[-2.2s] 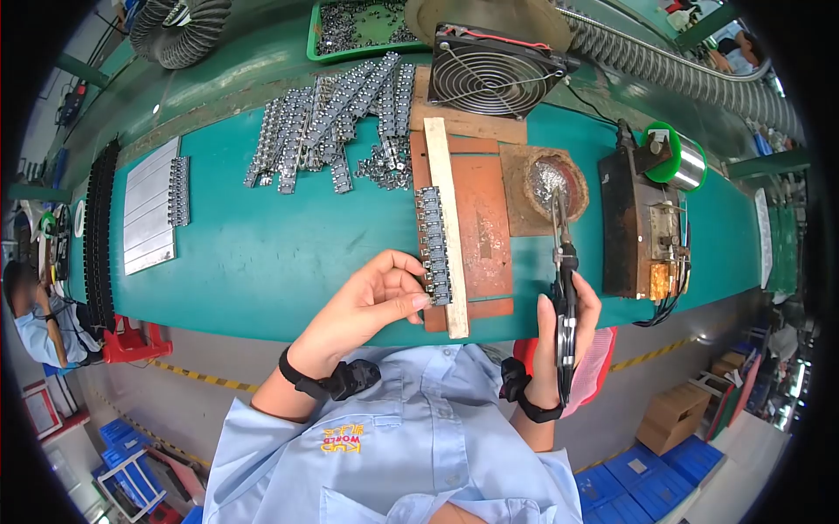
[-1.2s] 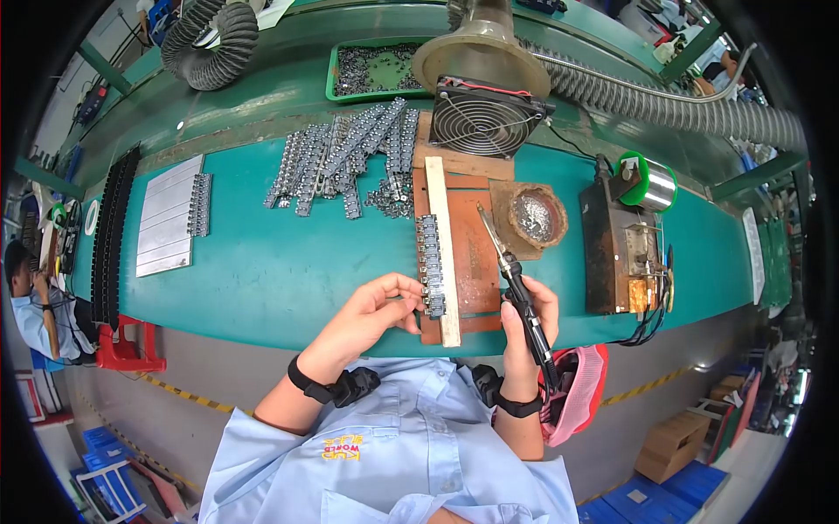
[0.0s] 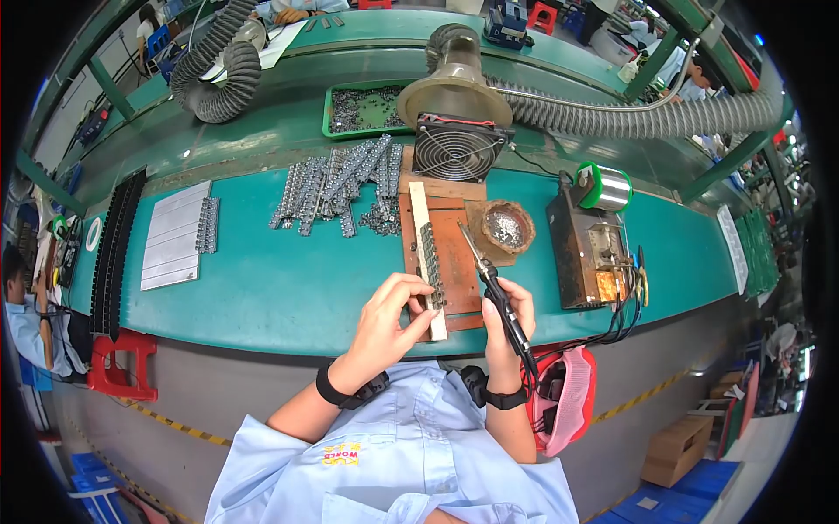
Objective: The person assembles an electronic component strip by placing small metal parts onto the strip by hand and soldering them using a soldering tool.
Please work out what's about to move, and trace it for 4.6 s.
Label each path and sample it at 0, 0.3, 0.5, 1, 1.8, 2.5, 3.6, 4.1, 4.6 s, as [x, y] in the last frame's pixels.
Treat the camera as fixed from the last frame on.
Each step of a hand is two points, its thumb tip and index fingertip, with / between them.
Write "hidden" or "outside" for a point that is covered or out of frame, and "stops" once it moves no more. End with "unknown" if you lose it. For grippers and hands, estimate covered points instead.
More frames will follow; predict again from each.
grey circuit board strip: [431, 265] [417, 250] [418, 243] [412, 246] stops
left hand: [430, 314]/[427, 294] [416, 288]/[410, 267] [418, 279]/[412, 258] [413, 283]/[405, 261] stops

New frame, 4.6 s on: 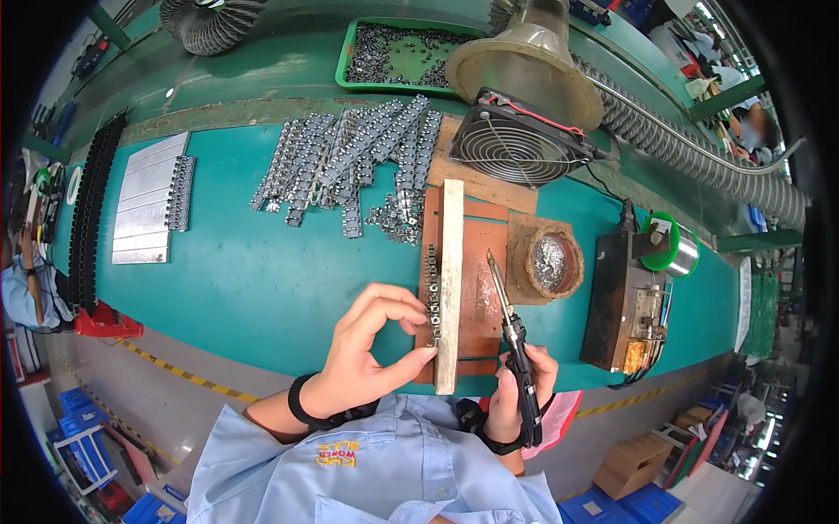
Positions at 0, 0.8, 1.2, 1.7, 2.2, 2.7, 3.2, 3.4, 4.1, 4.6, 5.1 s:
black soldering iron: [517, 345] [516, 344] [529, 367] [532, 377] [534, 382] [506, 369] [504, 351] [505, 348] [503, 351] [477, 342] [548, 376]
grey circuit board strip: [433, 297] [431, 301] [484, 350] [465, 376] [468, 387] [450, 362] [435, 328] stops
left hand: [427, 353]/[421, 321] [429, 362]/[430, 324] [453, 405]/[466, 395] [453, 394]/[452, 383] [448, 399]/[450, 391] [436, 383]/[435, 376] [424, 350]/[423, 350] [424, 350]/[423, 350] [423, 349]/[421, 351] [415, 343]/[417, 348] [416, 349]/[420, 355]

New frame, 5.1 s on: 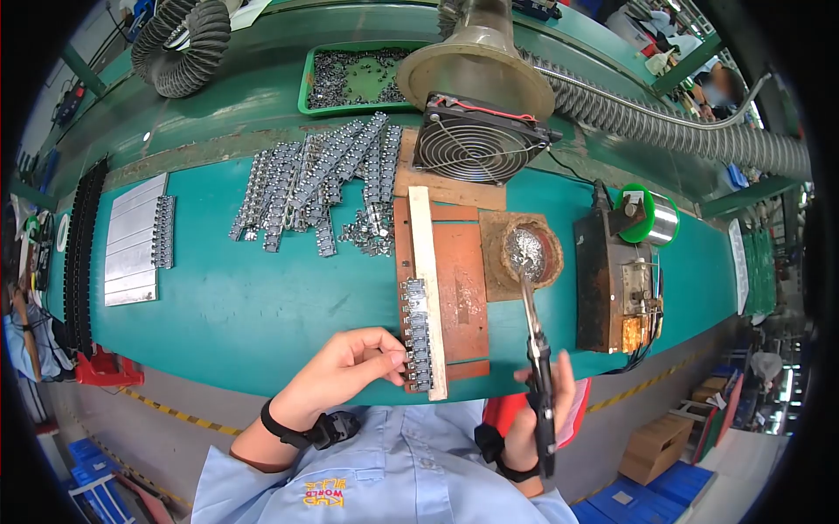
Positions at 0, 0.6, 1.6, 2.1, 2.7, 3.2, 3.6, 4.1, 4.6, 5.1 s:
black soldering iron: [539, 364] [479, 424] [482, 427] [482, 427] [532, 377] [487, 413] [480, 413] [478, 415] [518, 395] [536, 350]
right hand: [517, 405]/[542, 371] [474, 450]/[486, 417] [480, 454]/[491, 418] [481, 449]/[498, 417] [515, 397]/[544, 362] [479, 440]/[493, 408] [468, 437]/[483, 406] [470, 440]/[484, 408] [488, 420]/[512, 388] [517, 364]/[544, 338]

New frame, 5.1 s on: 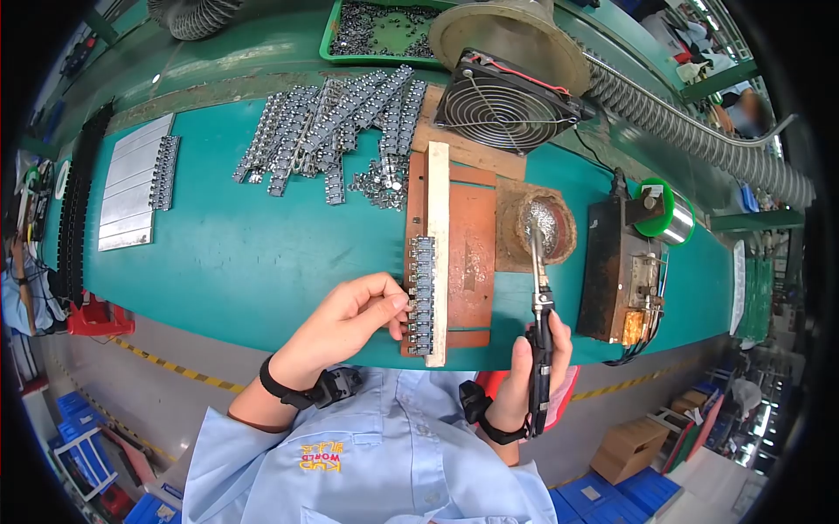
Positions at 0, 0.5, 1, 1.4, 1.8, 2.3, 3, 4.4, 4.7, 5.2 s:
black soldering iron: [541, 327] [526, 321] [524, 329] [519, 327] [518, 327] [519, 325] [520, 313] hidden [517, 314] [514, 312]
grey circuit board strip: [421, 295] [430, 298] [409, 284] [177, 166] stops
grey circuit board strip: [250, 139] [250, 139] [250, 139] [250, 139] [250, 139] [253, 133] [421, 273] [416, 286] stops
left hand: [405, 301]/[405, 314] [433, 360]/[428, 316] [372, 344]/[367, 287] [158, 206]/[150, 190] [252, 167]/[249, 155] [254, 127]/[245, 132] [416, 294]/[411, 279] [415, 307]/[414, 286] [419, 307]/[410, 275] [428, 342]/[432, 260]
right hand: [520, 340]/[551, 316] [506, 335]/[530, 307] [507, 339]/[530, 312] [503, 340]/[525, 314] [501, 342]/[525, 315] [505, 346]/[526, 316] [495, 336]/[528, 307] unknown

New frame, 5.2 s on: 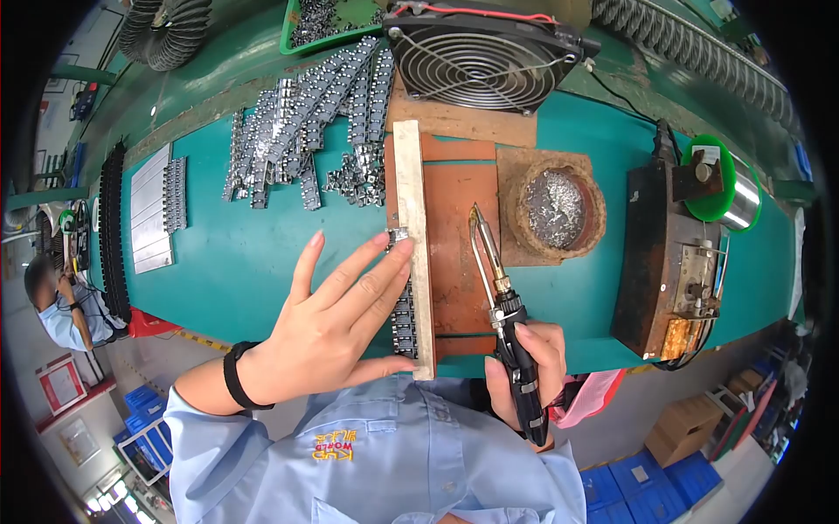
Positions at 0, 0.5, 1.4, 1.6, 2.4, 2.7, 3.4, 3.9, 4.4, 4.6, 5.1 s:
small metal part: hidden hidden hidden hidden hidden hidden hidden [370, 253] [379, 237] stops
left hand: [404, 361]/[400, 271] [400, 381]/[398, 292] [377, 409]/[403, 357] [330, 254]/[328, 208] [305, 203]/[304, 195] [285, 233]/[283, 225] [337, 300]/[343, 293] [357, 255]/[367, 252] [367, 234]/[380, 231] [370, 237]/[381, 228] [371, 233]/[377, 220]

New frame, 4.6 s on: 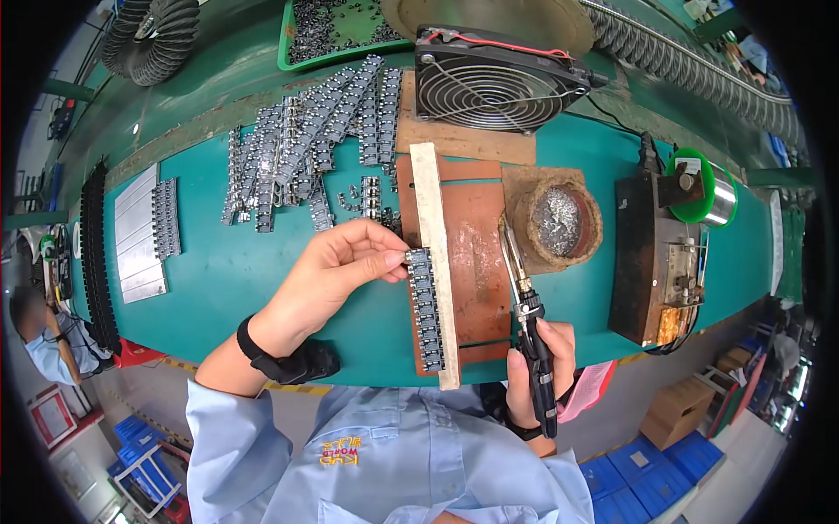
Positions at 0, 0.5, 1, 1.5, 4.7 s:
black soldering iron: [531, 322] [530, 322] [531, 324] [530, 323] [492, 365]
left hand: [396, 258]/[404, 249] [398, 255]/[399, 241] [398, 253]/[400, 241] [398, 254]/[400, 263] [394, 257]/[397, 266]
right hand: [508, 349]/[540, 321] [507, 350]/[540, 320] [507, 350]/[541, 320] [507, 349]/[539, 320] [478, 395]/[500, 365]

